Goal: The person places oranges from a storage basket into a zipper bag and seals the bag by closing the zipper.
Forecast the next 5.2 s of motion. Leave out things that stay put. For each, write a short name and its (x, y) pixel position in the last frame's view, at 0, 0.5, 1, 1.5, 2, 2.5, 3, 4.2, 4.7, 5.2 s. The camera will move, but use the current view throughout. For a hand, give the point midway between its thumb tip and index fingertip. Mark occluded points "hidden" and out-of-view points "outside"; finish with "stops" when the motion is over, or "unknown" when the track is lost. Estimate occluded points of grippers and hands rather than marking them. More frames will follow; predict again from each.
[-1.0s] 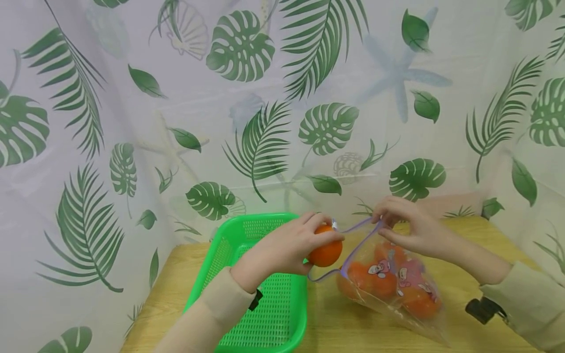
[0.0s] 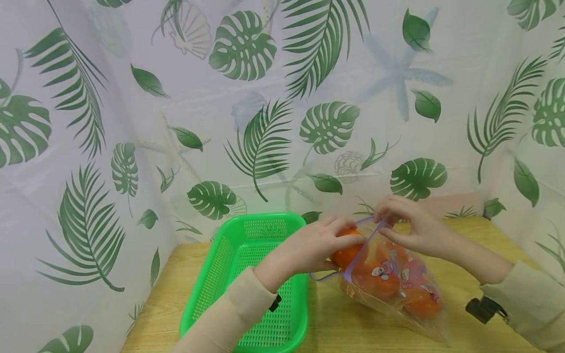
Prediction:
orange: (349, 248) (360, 245) (377, 241) (377, 241) (377, 241) (377, 241) (377, 241) (352, 240) (350, 238) (348, 237)
clear printed zipper bag: (388, 277) (388, 276) (388, 272) (389, 273) (387, 273) (387, 274) (388, 273) (373, 258) (365, 254) (362, 254)
left hand: (355, 250) (355, 247) (346, 240) (338, 242) (340, 250) (350, 256) (353, 258) (337, 228) (336, 226) (328, 226)
right hand: (378, 223) (379, 221) (380, 219) (380, 218) (378, 217) (377, 218) (379, 217) (387, 209) (387, 206) (383, 205)

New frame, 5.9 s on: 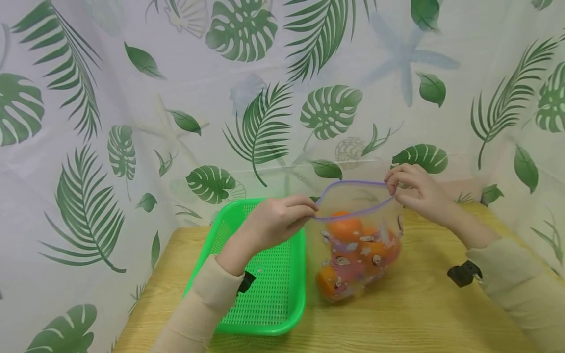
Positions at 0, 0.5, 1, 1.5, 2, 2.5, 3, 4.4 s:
left hand: (319, 214) (313, 209) (305, 202) (301, 202) (304, 202) (306, 202) (316, 202) (403, 195)
right hand: (393, 193) (400, 195) (403, 199) (408, 197) (414, 201) (414, 203) (413, 202) (409, 199)

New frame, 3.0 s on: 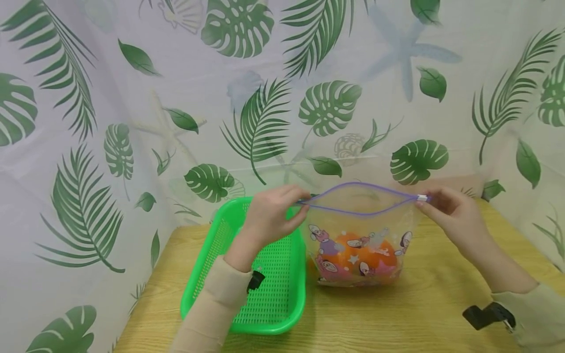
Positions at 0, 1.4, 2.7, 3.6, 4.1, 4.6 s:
left hand: (315, 200) (403, 192) (414, 193) (411, 196) (397, 193) (376, 195)

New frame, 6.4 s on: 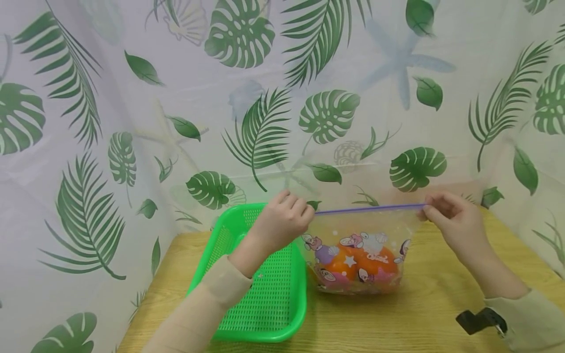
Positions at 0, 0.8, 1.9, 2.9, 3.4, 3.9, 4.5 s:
clear printed zipper bag: (356, 250) (356, 250) (357, 252) (359, 253) (363, 257) (372, 275) (371, 269)
left hand: (309, 209) (291, 210) (294, 224) (311, 240) (315, 236) (323, 244) (321, 235)
right hand: (418, 204) (419, 205) (407, 221) (403, 224) (411, 221) (415, 225) (407, 222)

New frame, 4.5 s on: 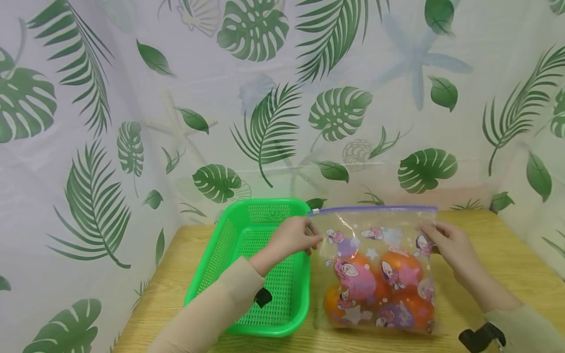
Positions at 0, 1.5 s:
left hand: (326, 234) (350, 278)
right hand: (415, 224) (391, 253)

